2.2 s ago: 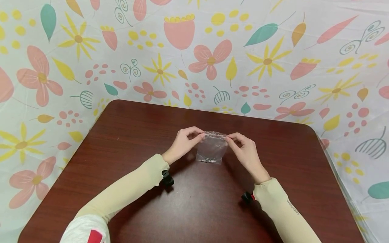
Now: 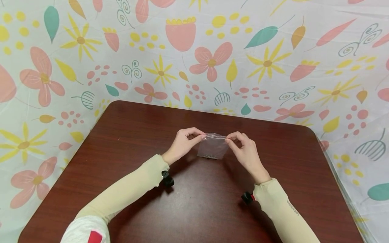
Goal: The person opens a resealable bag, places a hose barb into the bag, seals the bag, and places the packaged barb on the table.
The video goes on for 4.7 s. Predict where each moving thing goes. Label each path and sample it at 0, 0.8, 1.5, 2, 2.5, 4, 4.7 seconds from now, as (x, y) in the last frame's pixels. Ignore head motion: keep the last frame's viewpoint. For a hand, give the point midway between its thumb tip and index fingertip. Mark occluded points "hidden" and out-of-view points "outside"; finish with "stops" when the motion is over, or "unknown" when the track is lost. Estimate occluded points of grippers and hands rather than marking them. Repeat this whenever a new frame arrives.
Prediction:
right hand: (232, 140) (230, 140) (229, 139) (226, 139) (226, 139) (219, 139) (216, 139)

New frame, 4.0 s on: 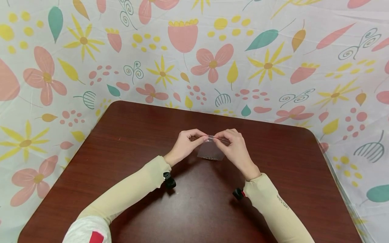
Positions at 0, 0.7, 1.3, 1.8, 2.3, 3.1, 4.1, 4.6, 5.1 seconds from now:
small clear resealable bag with metal hose barb inside: (210, 148) (211, 149) (210, 148) (211, 148) (211, 147) (212, 144) (213, 153) (211, 155) (211, 160)
left hand: (214, 138) (215, 139) (214, 139) (214, 140) (212, 139) (213, 135) (212, 140) (209, 145) (208, 147)
right hand: (220, 140) (217, 140) (222, 141) (225, 140) (231, 140) (234, 141) (233, 144) (232, 149) (232, 151)

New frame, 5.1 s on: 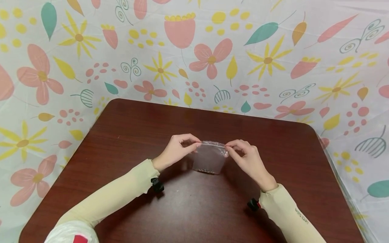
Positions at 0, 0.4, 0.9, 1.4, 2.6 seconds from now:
small clear resealable bag with metal hose barb inside: (210, 157) (209, 151) stops
left hand: (208, 145) (208, 136) (207, 131) (207, 130) (203, 131)
right hand: (232, 148) (232, 139) (231, 132) stops

